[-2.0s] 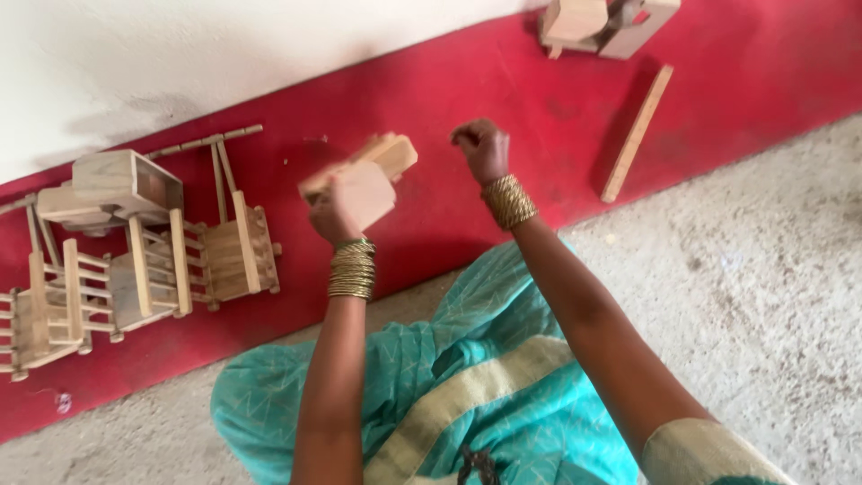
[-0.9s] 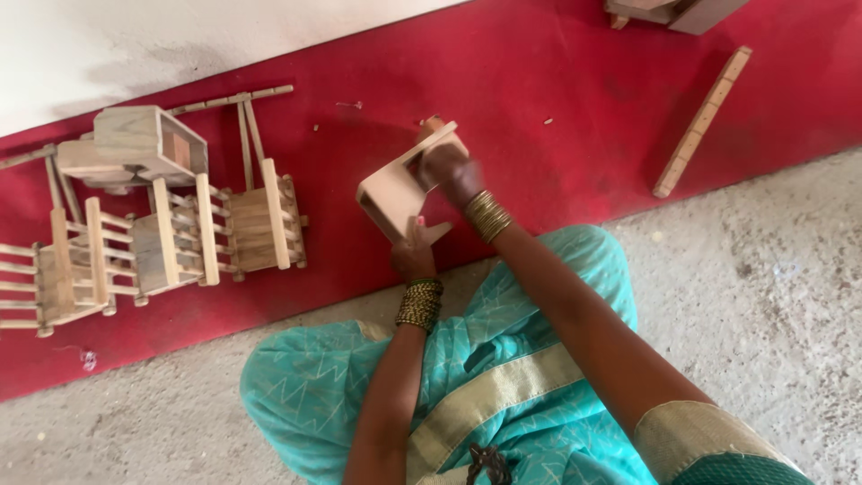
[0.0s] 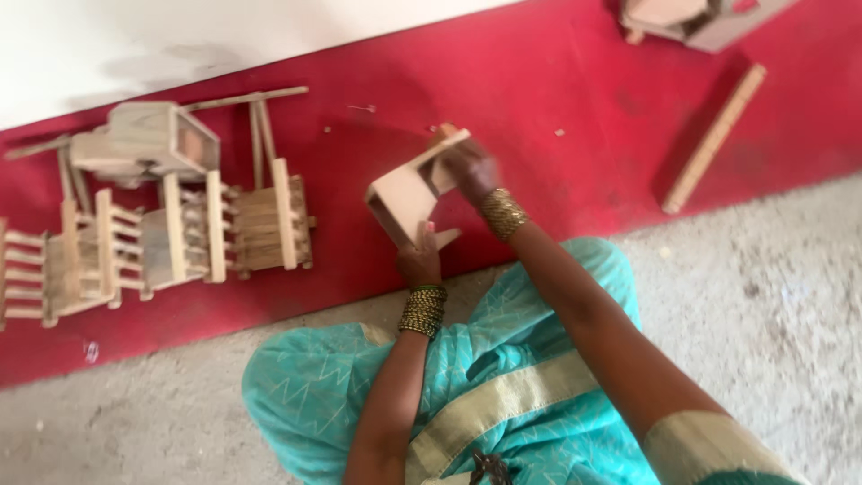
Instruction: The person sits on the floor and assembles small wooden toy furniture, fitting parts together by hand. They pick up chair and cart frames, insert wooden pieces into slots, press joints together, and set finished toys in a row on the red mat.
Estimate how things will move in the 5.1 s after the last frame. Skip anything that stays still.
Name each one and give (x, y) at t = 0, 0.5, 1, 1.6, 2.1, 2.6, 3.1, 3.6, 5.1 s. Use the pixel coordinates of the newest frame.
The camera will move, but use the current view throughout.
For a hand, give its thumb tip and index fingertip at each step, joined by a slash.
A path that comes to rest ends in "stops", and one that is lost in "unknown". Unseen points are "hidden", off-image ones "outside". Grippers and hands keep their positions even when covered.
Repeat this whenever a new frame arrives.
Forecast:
wooden toy tractor: (416, 187) (389, 142) (233, 89) (223, 55) (212, 89) (243, 93) (245, 106) stops
long wooden stick: (714, 139) (714, 139) (714, 139) (714, 139) (714, 139) (714, 139) (714, 139) (710, 134) (398, 194)
left hand: (431, 218)/(423, 224) (366, 136)/(365, 132) (199, 166)/(224, 133) (224, 108)/(227, 85) (219, 121)/(229, 111) (227, 94)/(237, 95) (286, 131)/(300, 130) (318, 205)/(316, 197) (313, 192)/(325, 161)
right hand: (446, 135)/(445, 139) (516, 120)/(515, 118) (503, 134)/(505, 132) (534, 133)/(532, 130) (530, 139)/(527, 133) (524, 142)/(522, 140) (625, 125)/(614, 118) (684, 167)/(706, 170) (357, 194)/(351, 193)

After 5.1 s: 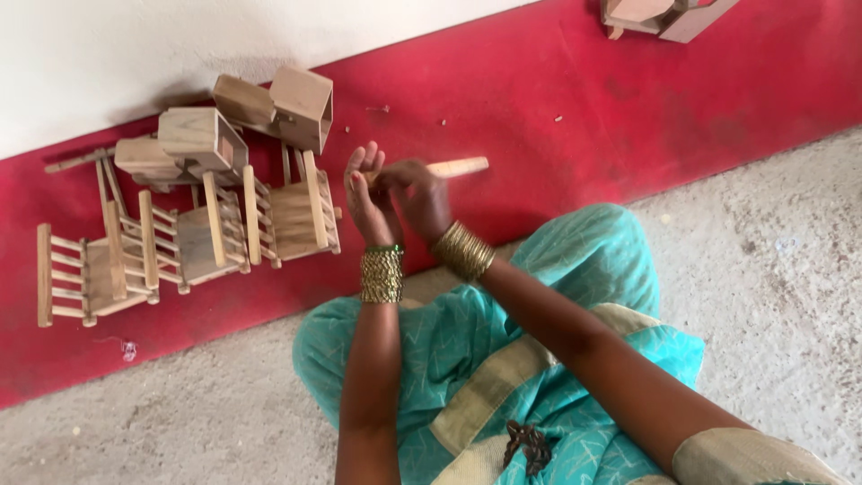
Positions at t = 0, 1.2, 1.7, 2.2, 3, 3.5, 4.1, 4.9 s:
long wooden stick: (428, 171) (430, 173) (424, 175) (418, 178) (418, 174) (413, 177) (424, 168) (466, 100)
left hand: (352, 173)/(359, 148) (425, 170)/(405, 152) (407, 162)/(398, 159) (356, 171)/(362, 163) (356, 174)/(352, 178) (364, 178)/(349, 181) (375, 176)/(354, 155) (468, 60)/(457, 58)
right hand: (392, 173)/(386, 172) (429, 167)/(419, 139) (425, 156)/(424, 154) (456, 153)/(438, 157) (420, 202)/(403, 163) (476, 154)/(458, 141) (441, 172)/(419, 150) (471, 115)/(476, 107)

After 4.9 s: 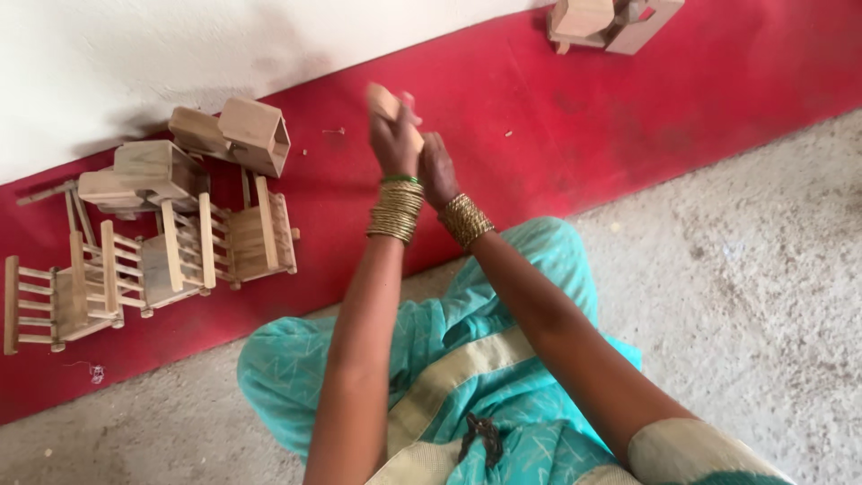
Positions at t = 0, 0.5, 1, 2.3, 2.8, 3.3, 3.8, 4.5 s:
long wooden stick: (401, 124) (310, 120) (320, 124) (308, 144) (266, 159) (213, 183) (194, 211) (213, 204)
left hand: (399, 87)/(391, 85) (208, 20)/(239, 5) (198, 10)/(198, 2) (278, 91)/(306, 108) (280, 124)/(297, 118) (221, 142)/(222, 156) (219, 174)/(230, 185) (239, 191)/(200, 224)
right hand: (411, 137)/(414, 129) (385, 212)/(395, 213) (413, 188)/(423, 188) (418, 179)/(438, 176) (393, 197)/(409, 207) (432, 158)/(441, 184) (499, 128)/(489, 150) (625, 19)/(672, 9)

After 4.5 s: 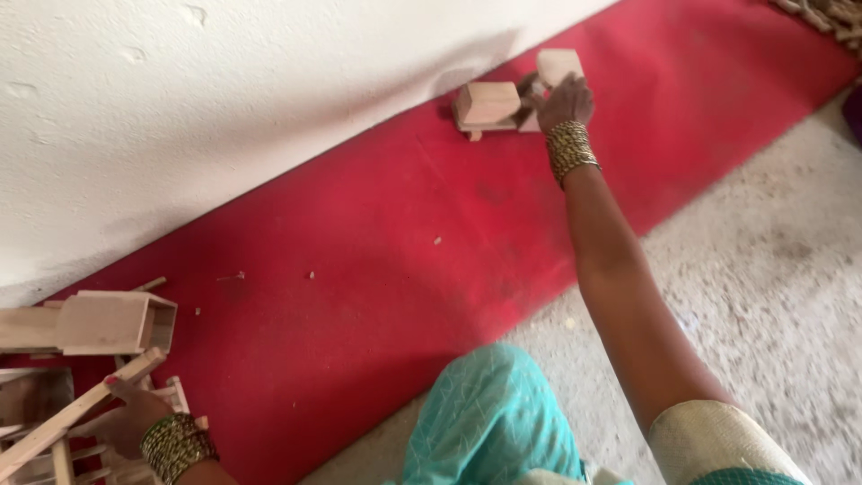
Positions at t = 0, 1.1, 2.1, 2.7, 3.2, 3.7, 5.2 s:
long wooden stick: (67, 418) (15, 449) stops
wooden toy tractor: (521, 97) (405, 252) (288, 348) (278, 345) (284, 342) stops
left hand: (109, 375)/(57, 437) (151, 336)/(74, 393) (282, 312)/(311, 302) (269, 319)/(288, 297) (275, 315)/(293, 292) (267, 326)/(291, 296) (292, 310)/(280, 298)
right hand: (527, 97)/(571, 83) (425, 198)/(439, 203) (324, 361)/(299, 326) (321, 341)/(310, 331) (313, 340)/(315, 344) (317, 341)/(316, 345) (351, 302)/(345, 302)

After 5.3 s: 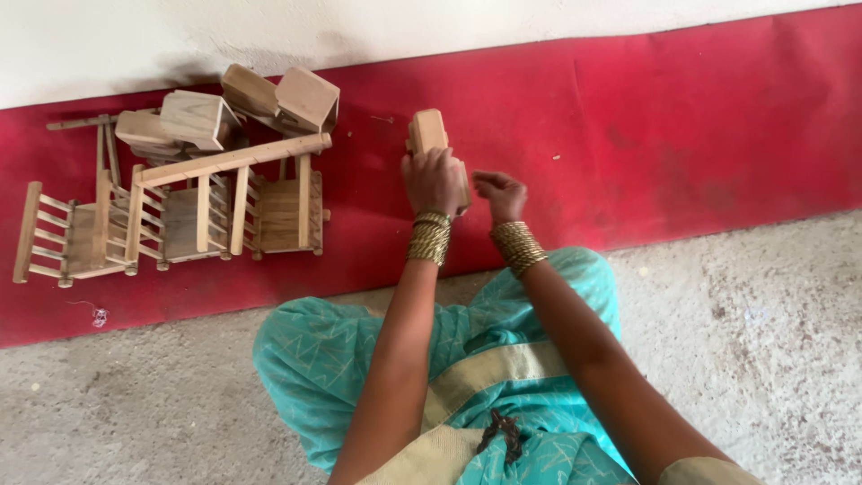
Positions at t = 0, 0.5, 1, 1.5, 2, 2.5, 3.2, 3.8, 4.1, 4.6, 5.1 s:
wooden toy tractor: (435, 159) (419, 162) (414, 166) (417, 160) (415, 158) (428, 135) (422, 141) (434, 124) (454, 138) (453, 144) (432, 177)
left hand: (458, 156)/(443, 146) (388, 146)/(394, 163) (377, 150)/(385, 164) (424, 165)/(373, 153) (426, 177)/(371, 160) (403, 184)/(383, 159) (372, 208)/(379, 160) (399, 200)/(363, 149) (430, 202)/(393, 159) (438, 193)/(431, 161) (438, 214)/(417, 167)
right hand: (478, 173)/(473, 166) (406, 213)/(411, 185) (429, 206)/(430, 201) (443, 193)/(444, 179) (446, 191)/(442, 191) (477, 149)/(469, 136) (466, 117)/(462, 116) (518, 126)/(518, 126) (498, 72)/(495, 89) (536, 108)/(535, 104) (509, 157)/(507, 148)

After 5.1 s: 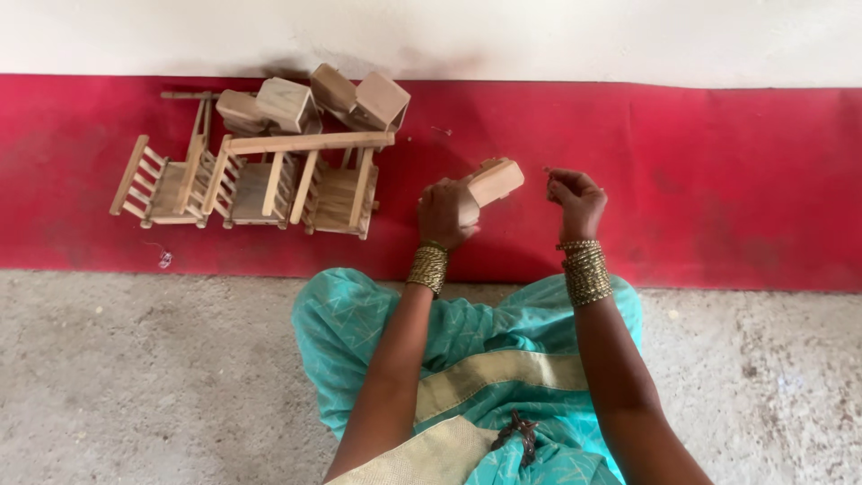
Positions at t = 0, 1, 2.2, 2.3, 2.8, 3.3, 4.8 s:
wooden toy tractor: (478, 189) (471, 187) (491, 210) (487, 209) (487, 213) (492, 206) (481, 217)
left hand: (478, 224)/(467, 176) (418, 180)/(449, 178) (433, 212)/(452, 202) (434, 213)/(457, 210) (435, 215)/(445, 212) (442, 208)/(456, 215) (437, 222)/(474, 234)
right hand: (554, 181)/(554, 173) (436, 222)/(431, 206) (443, 191)/(438, 189) (446, 218)/(443, 212) (451, 192)/(445, 186) (433, 210)/(434, 202) (512, 160)/(508, 163)

